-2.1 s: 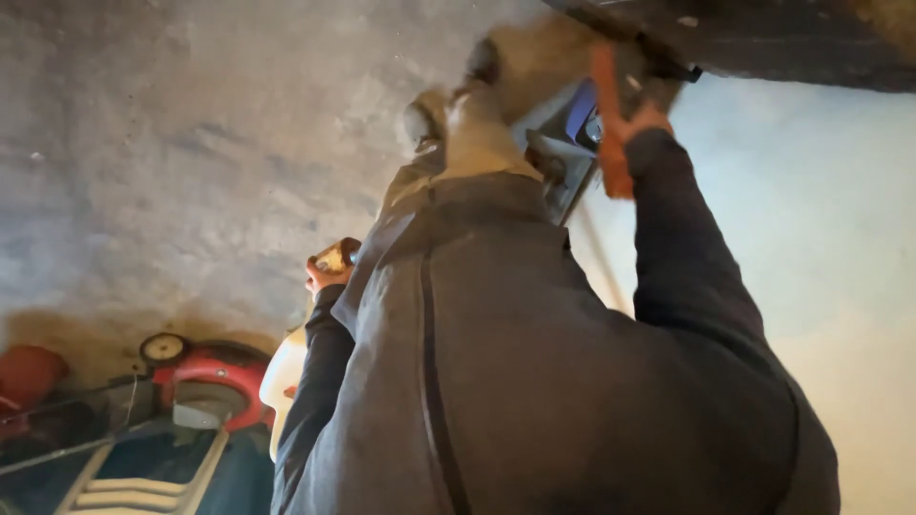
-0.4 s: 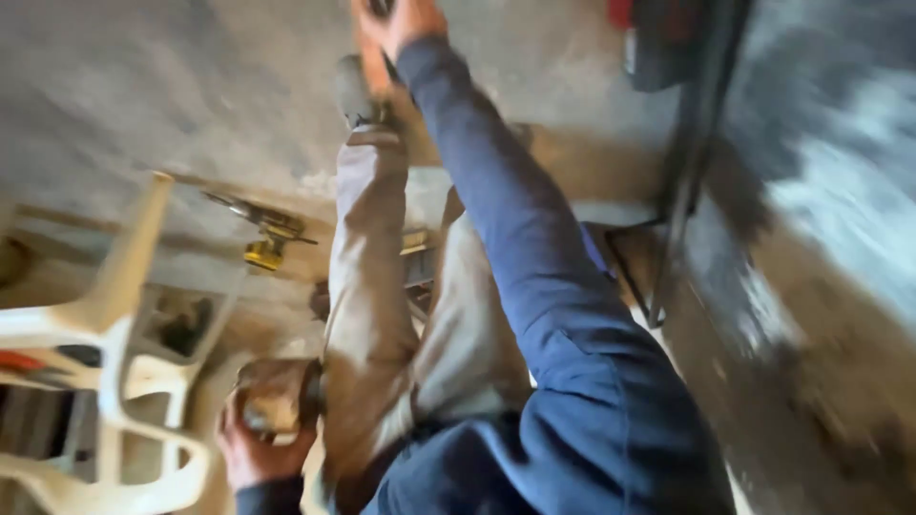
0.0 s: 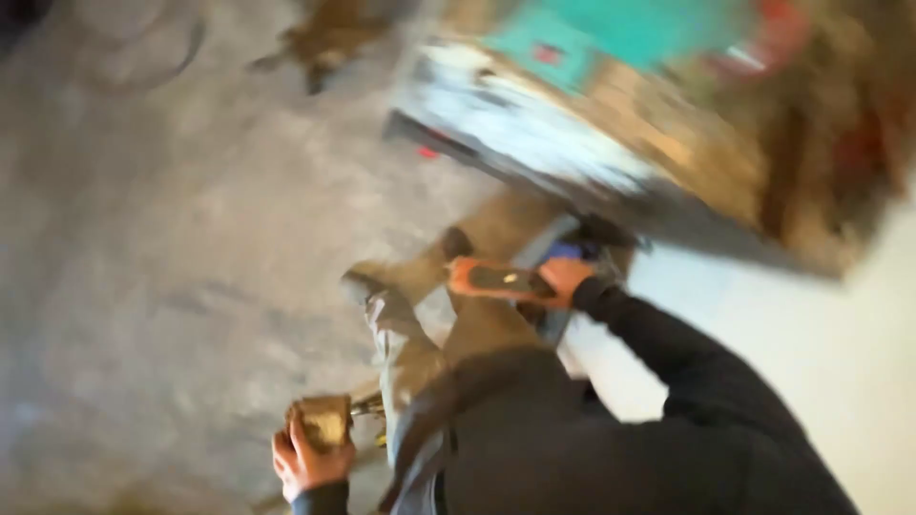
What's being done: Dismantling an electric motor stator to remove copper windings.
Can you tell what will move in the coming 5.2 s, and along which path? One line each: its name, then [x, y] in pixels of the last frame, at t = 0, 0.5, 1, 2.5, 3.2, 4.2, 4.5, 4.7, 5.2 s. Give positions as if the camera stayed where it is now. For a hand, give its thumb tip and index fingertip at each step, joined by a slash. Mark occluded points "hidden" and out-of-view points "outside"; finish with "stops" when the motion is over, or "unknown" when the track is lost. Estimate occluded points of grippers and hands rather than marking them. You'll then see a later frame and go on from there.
motor stator with copper windings: [321, 425] [471, 317] [842, 205] [804, 122] [757, 174] hidden hidden hidden [765, 137]
orange and black power tool: [504, 280] outside outside outside outside stops
left hand: [348, 429]/[301, 401] [464, 346]/[458, 274] [776, 243]/[889, 147] [742, 160]/[846, 86] [707, 198]/[764, 124] unknown
right hand: [537, 289]/[539, 257] outside outside outside [739, 216]/[810, 141] unknown

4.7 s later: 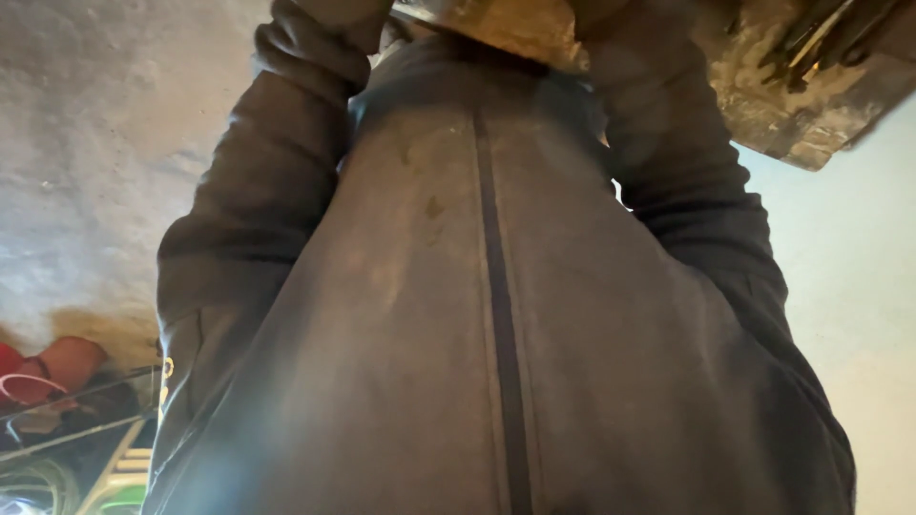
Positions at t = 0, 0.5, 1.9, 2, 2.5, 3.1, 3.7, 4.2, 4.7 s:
motor stator with copper windings: hidden outside [451, 68] [450, 76] [452, 86] [442, 65] [444, 52] [445, 72] [453, 65]
wooden-handled lump hammer: outside outside outside outside [627, 66] [575, 99] [676, 166] [554, 81] [726, 224]

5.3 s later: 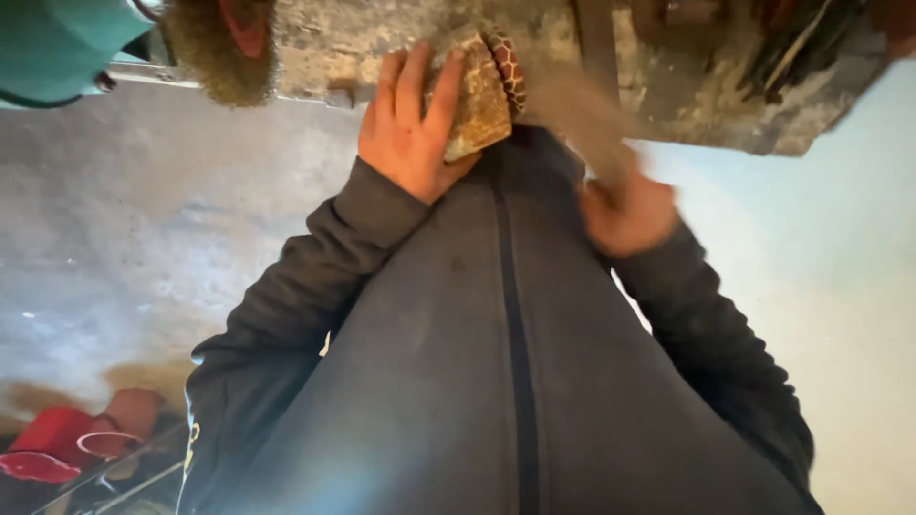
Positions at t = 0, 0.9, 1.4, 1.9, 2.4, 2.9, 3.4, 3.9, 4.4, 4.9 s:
motor stator with copper windings: [478, 92] [467, 100] [471, 93] [447, 78] [438, 75] [438, 61] [430, 77] [429, 84] [414, 62] [402, 47]
wooden-handled lump hammer: [575, 114] [556, 115] [571, 81] [547, 89] [537, 83] [603, 66] [518, 111] [524, 136] [607, 98] [500, 81]
left hand: [474, 144]/[453, 56] [453, 160]/[456, 52] [452, 144]/[463, 42] [434, 123]/[436, 47] [420, 118]/[423, 53] [431, 108]/[425, 52] [413, 82]/[408, 25] [423, 146]/[406, 18] [424, 124]/[374, 15] [426, 97]/outside
right hand: [606, 191]/[642, 156] [567, 180]/[591, 138] [572, 148]/[602, 108] [622, 166]/[640, 135] [571, 166]/[595, 121] [585, 164]/[616, 128] [542, 166]/[567, 123] [544, 170]/[553, 129] [562, 162]/[574, 138] [548, 142]/[544, 118]

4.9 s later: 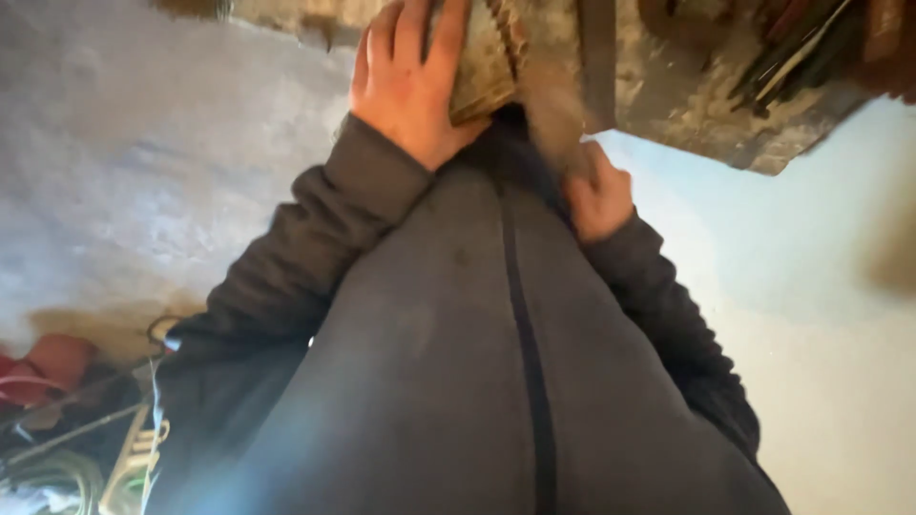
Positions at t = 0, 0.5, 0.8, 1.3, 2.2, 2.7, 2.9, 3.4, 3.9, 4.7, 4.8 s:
motor stator with copper windings: [482, 60] [482, 44] [473, 49] [480, 43] [482, 49] [483, 60] [493, 65] [476, 58] [498, 13] [483, 30] [480, 28]
wooden-handled lump hammer: [555, 112] [578, 74] [708, 222] [568, 132] [547, 94] [562, 123] [557, 111] [568, 101] [631, 57] [569, 83] [572, 80]
left hand: [486, 112]/outside [476, 113]/outside [472, 106]/outside [476, 102]/outside [472, 116]/[458, 8] [485, 143]/[478, 32] [484, 136]/[469, 6] [474, 116]/outside [474, 103]/outside [466, 112]/[484, 18] [471, 99]/[479, 16]
right hand: [585, 177]/[580, 154] [591, 168]/[587, 162] [615, 170]/[610, 168] [580, 150]/[583, 135] [567, 169]/[574, 140] [579, 188]/[587, 165] [582, 185]/[593, 152] [571, 176]/[573, 173] [594, 157]/[603, 139] [566, 159]/[562, 162] [568, 156]/[569, 145]

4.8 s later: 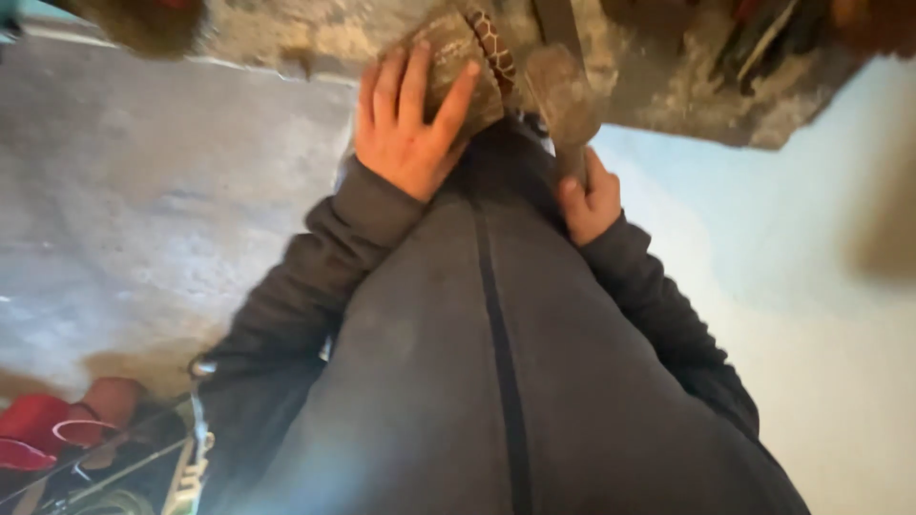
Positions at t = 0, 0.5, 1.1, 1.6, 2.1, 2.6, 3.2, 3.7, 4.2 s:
motor stator with copper windings: [467, 69] [465, 76] [471, 81] [466, 83] [440, 90] [459, 103] [444, 98] [441, 99] [443, 73]
wooden-handled lump hammer: [563, 97] [606, 124] [591, 98] [595, 109] [558, 130] [773, 366] [615, 244] [509, 137] [520, 100]
left hand: [466, 132]/[464, 62] [464, 132]/[430, 18] [469, 141]/[421, 18] [458, 146]/[422, 29] [442, 147]/[428, 70] [450, 150]/[420, 41] [450, 142]/[407, 33] [451, 145]/[409, 33] [441, 144]/[413, 31]
right hand: [567, 172]/[567, 158] [597, 225]/[597, 214] [588, 180]/[589, 166] [583, 184]/[567, 183] [554, 204]/[552, 200] [622, 289]/[597, 240] [582, 250]/[583, 229] [559, 208]/[559, 189] [531, 180]/[538, 166]

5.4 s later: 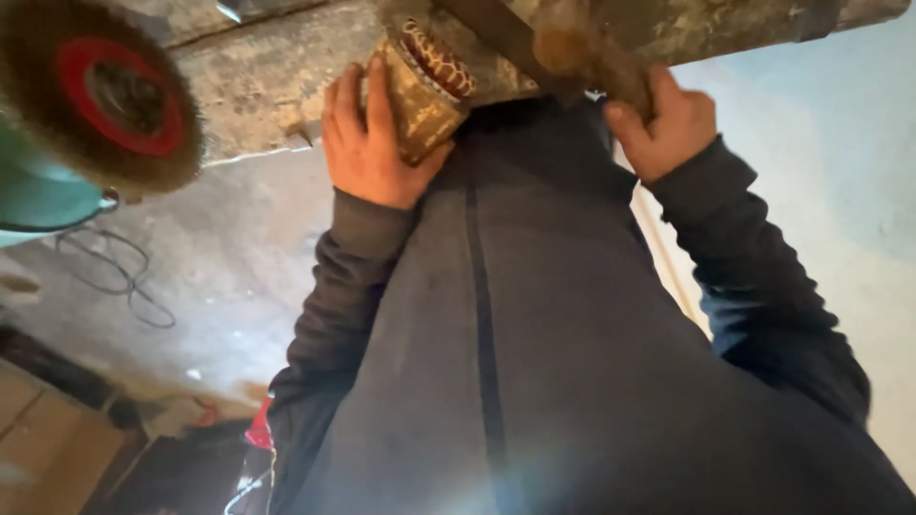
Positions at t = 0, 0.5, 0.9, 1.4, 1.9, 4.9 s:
motor stator with copper windings: [422, 92] [449, 124] [449, 152] [461, 97] [427, 79] hidden
left hand: [440, 141]/[373, 65] [452, 178]/[389, 99] [435, 205]/[393, 142] [440, 178]/[407, 55] [408, 111]/[386, 6] unknown

